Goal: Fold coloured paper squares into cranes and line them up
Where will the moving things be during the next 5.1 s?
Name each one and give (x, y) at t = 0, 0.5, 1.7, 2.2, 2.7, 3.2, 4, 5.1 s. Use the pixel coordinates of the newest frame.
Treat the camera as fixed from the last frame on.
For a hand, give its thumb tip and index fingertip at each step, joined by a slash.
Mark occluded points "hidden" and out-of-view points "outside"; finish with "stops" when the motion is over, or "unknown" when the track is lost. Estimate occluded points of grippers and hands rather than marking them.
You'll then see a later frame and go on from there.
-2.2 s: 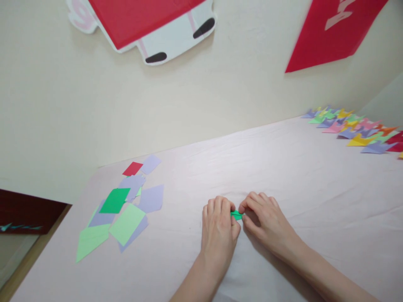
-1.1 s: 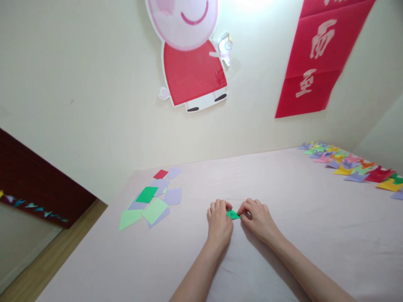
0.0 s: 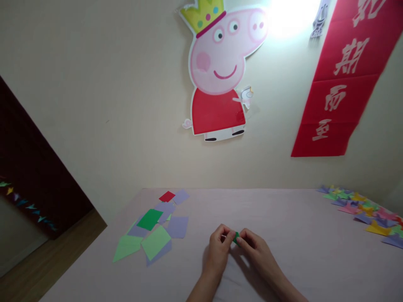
left hand: (234, 232)/(233, 240) (229, 223)/(229, 231) (238, 239)/(239, 242) (236, 236)/(236, 240) (236, 236)/(237, 240) (231, 234)/(232, 237) (229, 243)/(239, 242) (236, 238)/(237, 242)
right hand: (236, 236)/(240, 248) (234, 237)/(237, 249) (240, 236)/(239, 239) (241, 235)/(243, 240) (240, 238)/(244, 248) (240, 240)/(236, 234) (241, 245)/(236, 247) (243, 236)/(238, 239)

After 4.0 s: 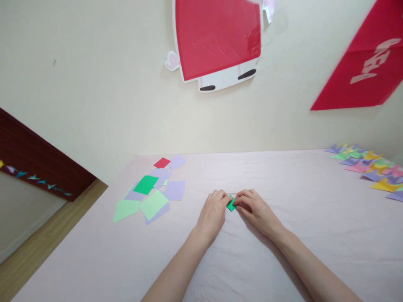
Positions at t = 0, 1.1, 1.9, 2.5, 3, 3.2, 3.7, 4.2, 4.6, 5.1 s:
green folded origami paper: (231, 205) (236, 203) (232, 202) (230, 201) (231, 202) (231, 202) (232, 189) stops
left hand: (226, 204)/(237, 202) (233, 199)/(234, 202) (230, 196)/(234, 197) (230, 191)/(232, 194) (232, 193)/(233, 195) (232, 191)/(233, 195) (234, 188)/(230, 181) (235, 191)/(235, 189) (236, 195)/(237, 193) (234, 187)/(234, 191)
right hand: (238, 205)/(233, 207) (240, 197)/(236, 200) (235, 198)/(236, 199) (234, 198)/(234, 199) (232, 196)/(235, 199) (232, 196)/(235, 199) (236, 186)/(239, 191) (235, 187)/(233, 189) (238, 190)/(232, 191) (235, 187)/(233, 185)

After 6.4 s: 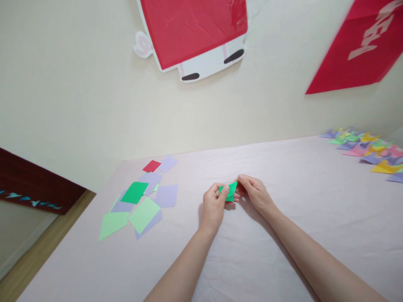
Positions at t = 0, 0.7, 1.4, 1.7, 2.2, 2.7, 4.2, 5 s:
green folded origami paper: (229, 191) (230, 192) (233, 191) (227, 183) (228, 197) stops
left hand: (230, 184)/(230, 189) (239, 192)/(235, 193) (240, 193)/(245, 194) (222, 191)/(225, 187) (233, 205)/(233, 198) (229, 203)/(234, 201) (227, 191)/(230, 194) (227, 188)/(229, 194)
right hand: (236, 177)/(239, 190) (232, 182)/(236, 190) (236, 178)/(243, 192) (236, 174)/(232, 169) (236, 197)/(228, 195) (230, 194)/(231, 200) (230, 193)/(231, 194) (231, 194)/(231, 194)

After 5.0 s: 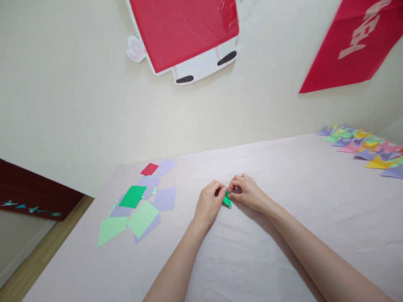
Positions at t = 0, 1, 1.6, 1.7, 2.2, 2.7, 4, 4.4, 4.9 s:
green folded origami paper: (227, 200) (227, 187) (231, 188) (231, 190) (229, 189) (228, 189) (227, 194) (227, 190) (231, 189)
left hand: (225, 189)/(227, 195) (229, 191)/(233, 189) (233, 193)/(236, 195) (233, 194)/(237, 196) (236, 194)/(236, 194) (229, 186)/(230, 191) (230, 186)/(231, 196) stops
right hand: (229, 194)/(229, 195) (230, 187)/(229, 186) (230, 188)/(227, 189) (232, 188)/(228, 189) (230, 186)/(226, 184) (230, 184)/(230, 188) (229, 183)/(233, 191) (231, 181)/(236, 191) (234, 176)/(242, 190)

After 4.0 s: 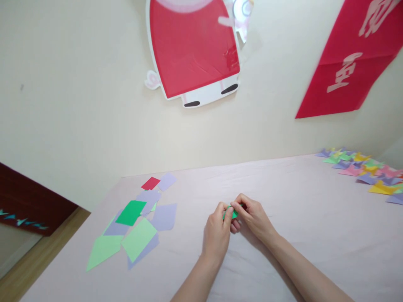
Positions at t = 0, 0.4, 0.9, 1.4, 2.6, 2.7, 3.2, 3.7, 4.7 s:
green folded origami paper: (230, 214) (230, 210) (234, 209) (230, 208) (230, 209) (229, 210) (230, 209) (224, 211) (224, 204)
left hand: (233, 206)/(234, 217) (229, 204)/(232, 217) (231, 205)/(234, 216) (236, 207)/(236, 216) (228, 201)/(231, 214) (236, 208)/(234, 215) (232, 210)/(235, 216) (226, 212)/(230, 216) (228, 208)/(226, 205)
right hand: (231, 202)/(236, 211) (234, 200)/(239, 212) (237, 195)/(245, 211) (232, 202)/(238, 211) (234, 200)/(240, 212) (233, 201)/(239, 213) (234, 199)/(242, 213) (231, 213)/(227, 212) (232, 204)/(226, 202)

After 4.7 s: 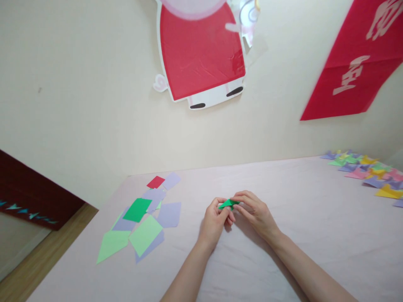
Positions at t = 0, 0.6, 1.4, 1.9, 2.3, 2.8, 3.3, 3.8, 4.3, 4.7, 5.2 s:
left hand: (231, 207)/(229, 205) (231, 207)/(228, 201) (230, 208)/(231, 210) (231, 208)/(231, 212) (227, 204)/(227, 210) (225, 205)/(227, 204) (231, 206)/(230, 206) (231, 203)/(232, 207) (234, 206)/(233, 213) (230, 205)/(231, 208) (231, 205)/(231, 210)
right hand: (235, 204)/(230, 202) (235, 205)/(233, 207) (234, 205)/(233, 209) (236, 201)/(238, 208) (239, 197)/(240, 203) (231, 202)/(228, 205) (232, 201)/(230, 204) (230, 203)/(231, 204) (231, 201)/(233, 207) (232, 201)/(232, 205) (232, 202)/(234, 208)

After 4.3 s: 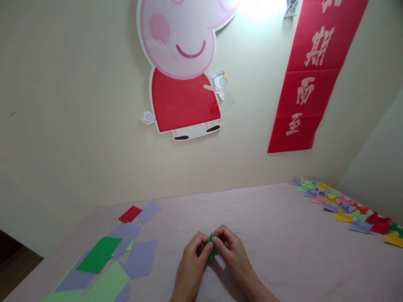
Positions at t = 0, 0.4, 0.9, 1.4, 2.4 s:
left hand: (214, 242)/(214, 251) (211, 240)/(212, 245) (211, 241)/(212, 247) (211, 241)/(211, 247) (208, 238)/(208, 241)

